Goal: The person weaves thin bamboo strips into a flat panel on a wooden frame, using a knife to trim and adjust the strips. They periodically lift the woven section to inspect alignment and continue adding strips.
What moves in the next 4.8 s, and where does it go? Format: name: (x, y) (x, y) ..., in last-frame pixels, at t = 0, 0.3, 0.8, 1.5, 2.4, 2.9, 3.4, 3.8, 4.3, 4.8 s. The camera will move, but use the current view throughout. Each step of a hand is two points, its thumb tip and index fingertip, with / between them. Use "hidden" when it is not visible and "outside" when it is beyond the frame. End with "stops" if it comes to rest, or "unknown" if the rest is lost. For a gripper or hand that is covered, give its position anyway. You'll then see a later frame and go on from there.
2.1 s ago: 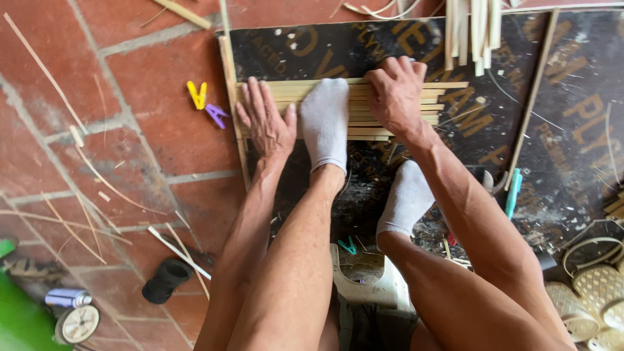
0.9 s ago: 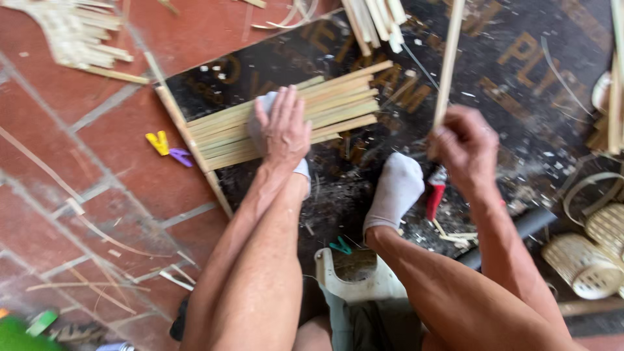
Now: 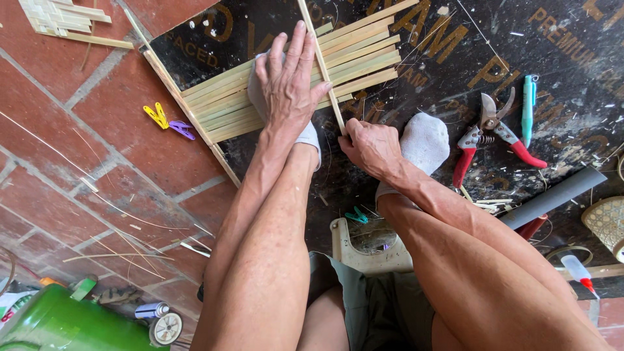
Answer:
teal pen: (528, 110) (528, 110) (528, 110) (528, 110) (528, 110) (528, 110) (528, 110) (528, 110) (528, 110) (542, 83)
left hand: (328, 88)/(309, 35) (330, 90)/(310, 35) (329, 93)/(310, 35) (330, 102)/(310, 36) (330, 102)/(309, 36) (331, 101)/(310, 36) (330, 101)/(311, 37) (331, 102)/(311, 37) (330, 103)/(309, 37) (336, 98)/(313, 26)
right hand: (341, 140)/(353, 136) (342, 139)/(354, 135) (341, 140)/(354, 136) (341, 141)/(353, 136) (341, 141)/(353, 136) (342, 140)/(353, 135) (342, 140)/(354, 136) (342, 139)/(354, 135) (346, 142)/(357, 136) (525, 86)/(543, 70)

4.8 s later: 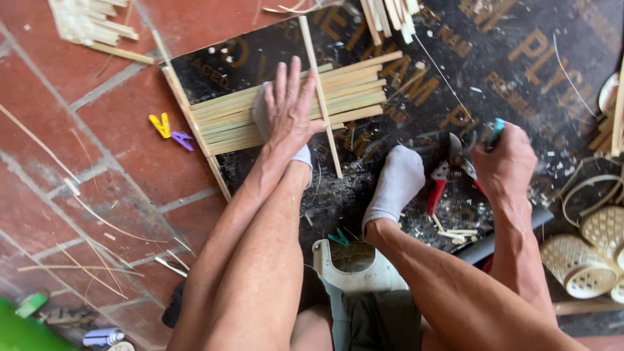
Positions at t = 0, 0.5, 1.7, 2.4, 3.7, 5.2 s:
bundle of flat bamboo strips: (291, 107) (291, 107) (291, 107) (291, 107) (297, 118) outside
bamboo measuring stick: (321, 96) (322, 93) (322, 92) (316, 86) (523, 63) (523, 63)
teal pen: (493, 135) (343, 91) (336, 48) hidden (531, 128) (531, 128)
single flat bamboo strip: hidden hidden hidden hidden (260, 82) (245, 71)
left hand: (326, 131)/(312, 69) (326, 125)/(315, 65) (331, 124)/(314, 65) (314, 109)/(303, 69) (288, 103)/(283, 75) (293, 148)/(292, 149)
right hand: (483, 137)/(496, 126) (336, 94)/(336, 80) (322, 47)/(325, 46) (318, 146)/(328, 122) (353, 104)/(352, 82) (318, 61)/(307, 44)

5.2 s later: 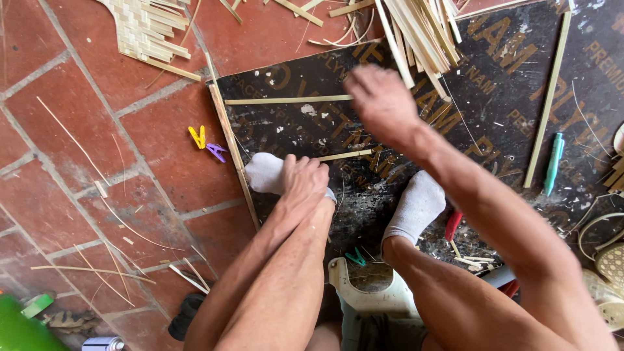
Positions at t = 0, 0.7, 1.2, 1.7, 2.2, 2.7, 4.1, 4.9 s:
bamboo measuring stick: (548, 98) (548, 98) (548, 98) (548, 98) (548, 98) (548, 98) (548, 98) (474, 98)
teal pen: (554, 164) (554, 164) (554, 164) (554, 164) (554, 164) (554, 164) (488, 219) (456, 202)
single flat bamboo strip: (291, 99) (345, 106) (341, 118) (334, 103) (318, 106) (359, 97) hidden hidden
left hand: (323, 171)/(321, 172) (342, 166)/(340, 168) (343, 139)/(361, 125) (325, 102)/(335, 97) (310, 95)/(318, 97) (359, 93)/(363, 94) (289, 21)/(300, 13) (352, 30)/(354, 30)
right hand: (358, 95)/(350, 79) (377, 138)/(382, 133) (537, 173)/(535, 170) (446, 270)/(442, 263) (337, 216)/(335, 211) (314, 183)/(312, 180) (477, 191)/(483, 196) (456, 131)/(457, 135)

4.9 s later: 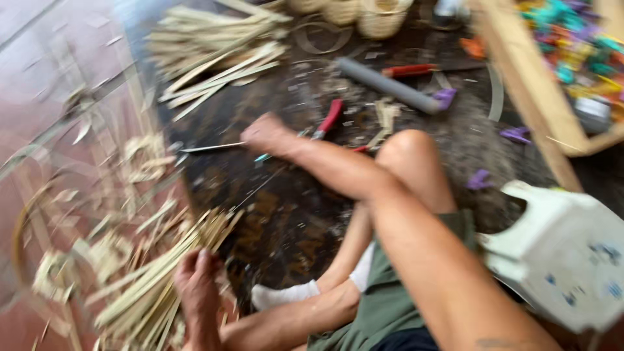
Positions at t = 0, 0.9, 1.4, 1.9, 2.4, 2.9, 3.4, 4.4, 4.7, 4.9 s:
bamboo measuring stick: (229, 146) (291, 156) (323, 161) (319, 171) (310, 174) (297, 181) (272, 178) (257, 178) (231, 250) (213, 279)
red-handled pruning shears: (330, 129) (330, 129) (330, 129) (330, 129) (330, 129) (330, 129) (330, 129) (330, 129) (321, 138) (312, 147)
small bunch of bamboo strips: hidden hidden hidden (198, 254) (186, 251) (194, 205) (239, 169) (248, 152) (235, 221) (211, 249)
left hand: (204, 252)/(206, 250) (305, 201)/(306, 195) (215, 243)/(215, 244) (202, 241)/(205, 249) (182, 244)/(192, 239) (199, 215)/(201, 209) (265, 199)/(260, 182) (256, 186)/(247, 169) (246, 230)/(233, 206) (224, 249)/(203, 232)
right hand: (252, 148)/(255, 145) (419, 103)/(418, 99) (312, 150)/(313, 153) (308, 164)/(307, 167) (299, 170)/(298, 172) (290, 183)/(282, 176) (279, 205)/(276, 202) (297, 219)/(277, 202) (341, 145)/(329, 112) (329, 147)/(330, 135)

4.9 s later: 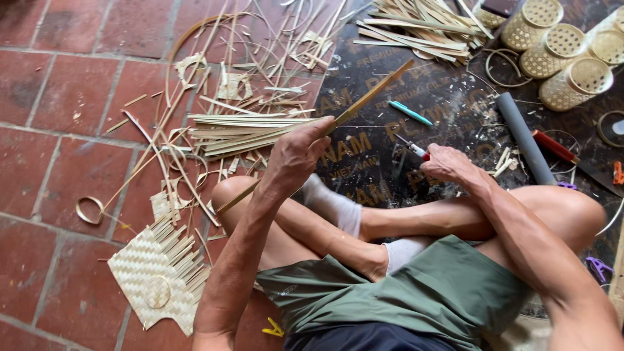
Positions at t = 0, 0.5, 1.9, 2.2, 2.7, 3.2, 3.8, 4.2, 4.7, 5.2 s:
bamboo measuring stick: (293, 156) (246, 162) (236, 179) (236, 162) (234, 161) (244, 143) (256, 122) (264, 107) (281, 112) (270, 108)
red-handled pruning shears: (417, 150) (319, 125) (299, 151) (304, 146) (290, 139) (390, 140) (411, 132) (409, 148) stops
small bunch of bamboo strips: (327, 129) (267, 136) (260, 154) (264, 147) (239, 159) (321, 115) (360, 83) stops
left hand: (328, 140)/(330, 115) (275, 137)/(275, 121) (268, 151)/(269, 139) (274, 145)/(275, 138) (253, 143)/(253, 143) (319, 112)/(322, 113) (349, 76)/(351, 72) (263, 116)/(264, 113) (283, 111)/(284, 112) (271, 111)/(272, 111)
right hand: (424, 164)/(432, 158) (328, 146)/(331, 138) (304, 170)/(305, 162) (309, 168)/(314, 162) (299, 163)/(307, 162) (415, 165)/(407, 138) (376, 154)/(379, 141) (328, 125)/(332, 123) (336, 119)/(339, 115) (341, 122)/(341, 121)

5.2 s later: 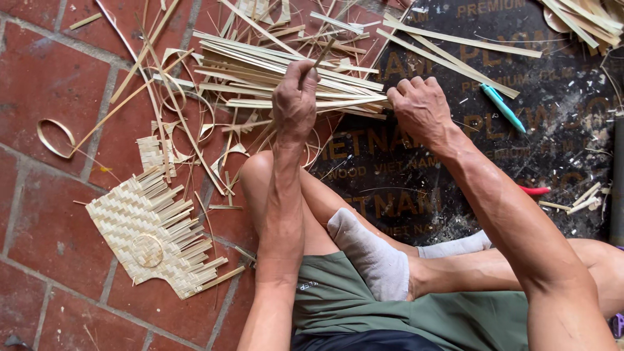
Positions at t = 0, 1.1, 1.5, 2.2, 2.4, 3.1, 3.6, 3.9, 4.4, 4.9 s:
bamboo measuring stick: (314, 66) (478, 140) (503, 161) (466, 178) hidden hidden hidden hidden hidden (497, 57)
small bunch of bamboo strips: (327, 99) (528, 142) (587, 165) (541, 162) (518, 169) (501, 186) (487, 182) (487, 174) (518, 148) (535, 155)
left hand: (314, 71)/(315, 69) (473, 147)/(468, 140) (491, 171)/(494, 164) (469, 185)/(476, 175) (454, 183)/(464, 172) (469, 189)/(471, 171) (469, 188)/(476, 170) (460, 202)/(471, 170) (453, 176)/(456, 168) (392, 116)/(394, 114)
right hand: (398, 99)/(398, 96) (534, 140)/(531, 126) (578, 168)/(577, 158) (512, 183)/(520, 163) (497, 189)/(498, 180) (467, 212)/(469, 198) (454, 203)/(453, 196) (454, 191)/(453, 184) (473, 171)/(471, 161) (484, 169)/(486, 161)

